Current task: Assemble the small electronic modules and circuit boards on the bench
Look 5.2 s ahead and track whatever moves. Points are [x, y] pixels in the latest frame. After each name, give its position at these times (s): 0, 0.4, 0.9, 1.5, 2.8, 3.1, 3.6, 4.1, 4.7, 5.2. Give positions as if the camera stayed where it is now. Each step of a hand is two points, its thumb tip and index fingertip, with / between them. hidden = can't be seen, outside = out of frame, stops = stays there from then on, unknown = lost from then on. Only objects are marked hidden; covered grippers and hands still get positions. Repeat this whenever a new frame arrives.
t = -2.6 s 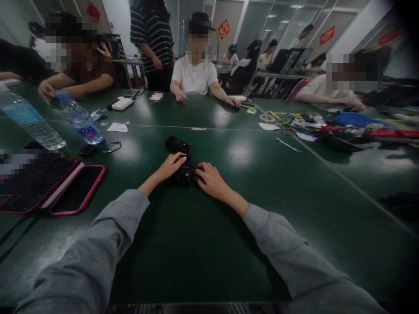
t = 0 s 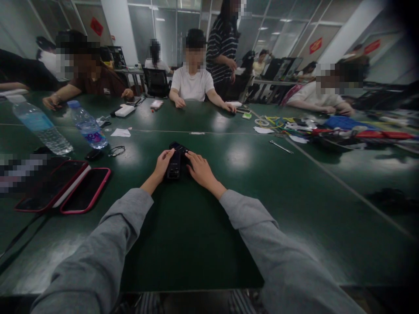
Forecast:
black plastic casing: [175, 165] [175, 165] [173, 173] [176, 172] [181, 166] stops
black plastic casing: [182, 152] [185, 156] [192, 170] [192, 169] [194, 160] stops
left hand: [173, 150]/[175, 153] [173, 152]/[174, 155] [172, 158]/[172, 163] [174, 157]/[174, 162] [178, 152]/[179, 157] [177, 152]/[179, 152] [182, 157]/[186, 156] stops
right hand: [189, 165]/[186, 154] [191, 171]/[188, 158] [202, 172]/[197, 170] [193, 180]/[191, 167] [196, 171]/[195, 157] stops

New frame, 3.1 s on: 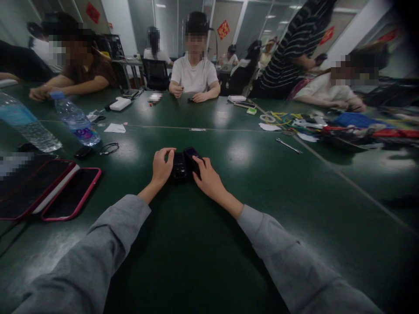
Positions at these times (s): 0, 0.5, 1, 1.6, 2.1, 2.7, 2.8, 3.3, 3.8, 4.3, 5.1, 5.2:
left hand: [174, 152]/[177, 151] [180, 157]/[185, 155] [179, 157]/[184, 155] stops

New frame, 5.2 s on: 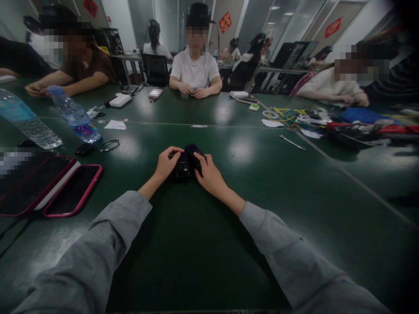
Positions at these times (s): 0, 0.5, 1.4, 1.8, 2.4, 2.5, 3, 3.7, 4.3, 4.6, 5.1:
black plastic casing: [194, 157] [194, 157] [194, 156] [193, 157] [194, 157] [193, 156] [193, 156] [193, 156] [194, 156] [193, 156] [226, 155]
right hand: [197, 170]/[196, 153] [197, 171]/[196, 154] [197, 171]/[196, 153] [197, 171]/[195, 154] [197, 171]/[195, 154] [196, 171]/[195, 154] [197, 171]/[195, 154] [197, 171]/[195, 154] [196, 171]/[195, 154] [197, 169]/[196, 152] [225, 166]/[228, 151]

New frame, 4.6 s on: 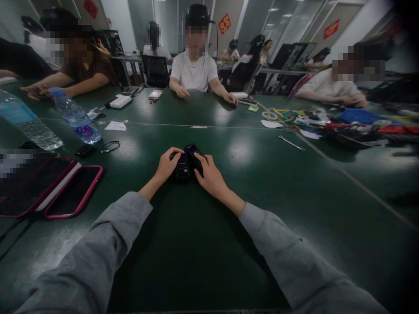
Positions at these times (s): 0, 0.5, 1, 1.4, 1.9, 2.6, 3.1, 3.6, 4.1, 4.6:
black plastic casing: [182, 167] [182, 168] [181, 166] [154, 148] [149, 155] stops
black plastic casing: [194, 157] [228, 155] [241, 158] [247, 157] [234, 160] [241, 166] [346, 271] hidden hidden hidden
green circuit board with small screen: hidden [195, 158] [195, 158] [195, 158] [195, 158] [195, 158] [195, 158] [195, 158] [198, 163] [208, 165]
left hand: [180, 154]/[183, 153] [178, 153]/[182, 153] [192, 173]/[185, 154] [168, 159]/[164, 140] [179, 174]/[181, 163] [179, 172]/[182, 168] [153, 163]/[158, 167] [150, 169]/[151, 163] [155, 173]/[157, 169] [147, 168]/[151, 164]
right hand: [197, 170]/[196, 153] [225, 167]/[228, 152] [223, 169]/[226, 153] [226, 168]/[227, 153] [234, 159]/[230, 155] [226, 165]/[232, 152] [289, 201]/[292, 185] [335, 197]/[362, 180] [197, 187]/[197, 177] [214, 173]/[212, 168]

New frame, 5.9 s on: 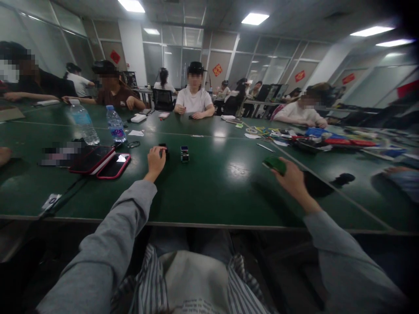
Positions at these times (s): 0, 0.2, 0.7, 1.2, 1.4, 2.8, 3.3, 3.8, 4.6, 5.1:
black plastic casing: [317, 184] [317, 184] [317, 184] [317, 184] [317, 184] hidden [202, 148] [198, 146] stops
green circuit board with small screen: [275, 166] [342, 169] [312, 172] [314, 173] [315, 174] hidden hidden [198, 143] stops
green circuit board with small screen: [185, 154] [185, 154] [185, 154] [185, 154] [185, 154] [185, 154] [185, 154] [197, 158] [200, 160] [204, 161]
right hand: [274, 169]/[281, 157] [326, 174]/[343, 167] [309, 176]/[316, 167] unknown

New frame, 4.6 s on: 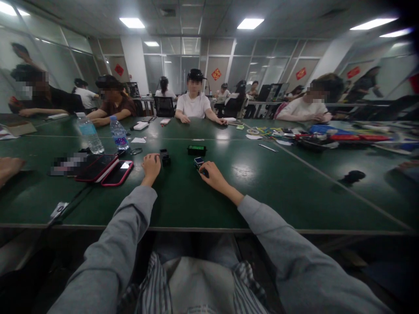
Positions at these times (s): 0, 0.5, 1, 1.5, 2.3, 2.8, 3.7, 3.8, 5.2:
black plastic casing: [165, 157] [165, 156] [165, 156] [167, 158] [168, 158] [181, 152] [209, 151] [223, 151] [308, 178]
left hand: [158, 157]/[160, 156] [168, 160]/[167, 156] [168, 161]/[167, 156] [170, 164]/[169, 157] [171, 164]/[167, 159] [180, 155]/[176, 152] [193, 165]/[192, 157] [187, 162]/[187, 155] unknown
right hand: [202, 175]/[200, 172] [204, 170]/[206, 163] [209, 166]/[208, 160] [207, 171]/[200, 165] [202, 174]/[199, 168] [197, 164]/[200, 155] [206, 156]/[215, 145] [219, 156]/[229, 145] [169, 183]/[157, 180]

